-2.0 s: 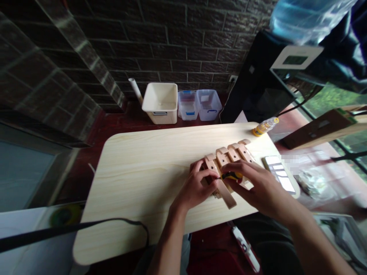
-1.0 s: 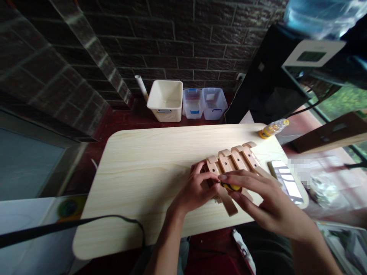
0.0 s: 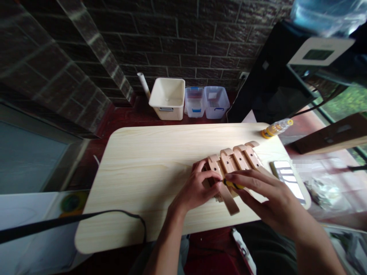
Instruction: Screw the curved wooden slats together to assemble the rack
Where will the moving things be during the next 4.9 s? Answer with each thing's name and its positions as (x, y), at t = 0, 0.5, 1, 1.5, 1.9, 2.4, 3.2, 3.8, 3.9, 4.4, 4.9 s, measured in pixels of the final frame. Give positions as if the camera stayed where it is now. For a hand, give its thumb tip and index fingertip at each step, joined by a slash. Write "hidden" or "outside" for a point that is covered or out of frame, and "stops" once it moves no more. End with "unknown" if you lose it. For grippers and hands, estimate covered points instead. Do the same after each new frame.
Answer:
right hand: (240, 191)/(225, 179) (241, 192)/(226, 182) (243, 198)/(225, 178) (240, 202)/(228, 188) (237, 203)/(226, 194) (243, 196)/(235, 187) (248, 195)/(237, 189) (248, 199)/(236, 190) (248, 199)/(237, 189) (243, 203)/(240, 192) (245, 202)/(238, 194)

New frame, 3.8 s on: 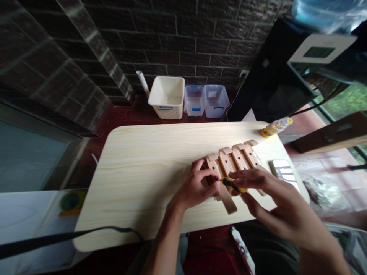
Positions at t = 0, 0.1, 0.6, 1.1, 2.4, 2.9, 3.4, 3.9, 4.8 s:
right hand: (245, 198)/(233, 189) (245, 199)/(234, 188) (241, 203)/(238, 191) (242, 201)/(235, 193) (241, 199)/(237, 189) (234, 200)/(233, 189) (240, 197)/(235, 195) (233, 204)/(221, 199) (242, 199)/(239, 197)

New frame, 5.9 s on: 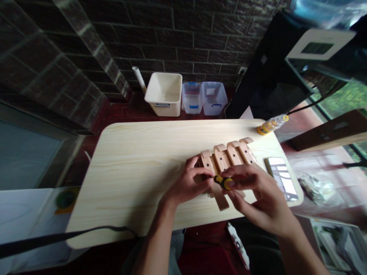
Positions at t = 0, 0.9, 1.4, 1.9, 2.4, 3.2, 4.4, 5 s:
right hand: (229, 196)/(230, 195) (231, 194)/(228, 190) (232, 193)/(233, 193) (229, 194)/(231, 190) (230, 198)/(229, 199) (225, 193)/(229, 190) (225, 193)/(222, 191) (228, 195)/(222, 193)

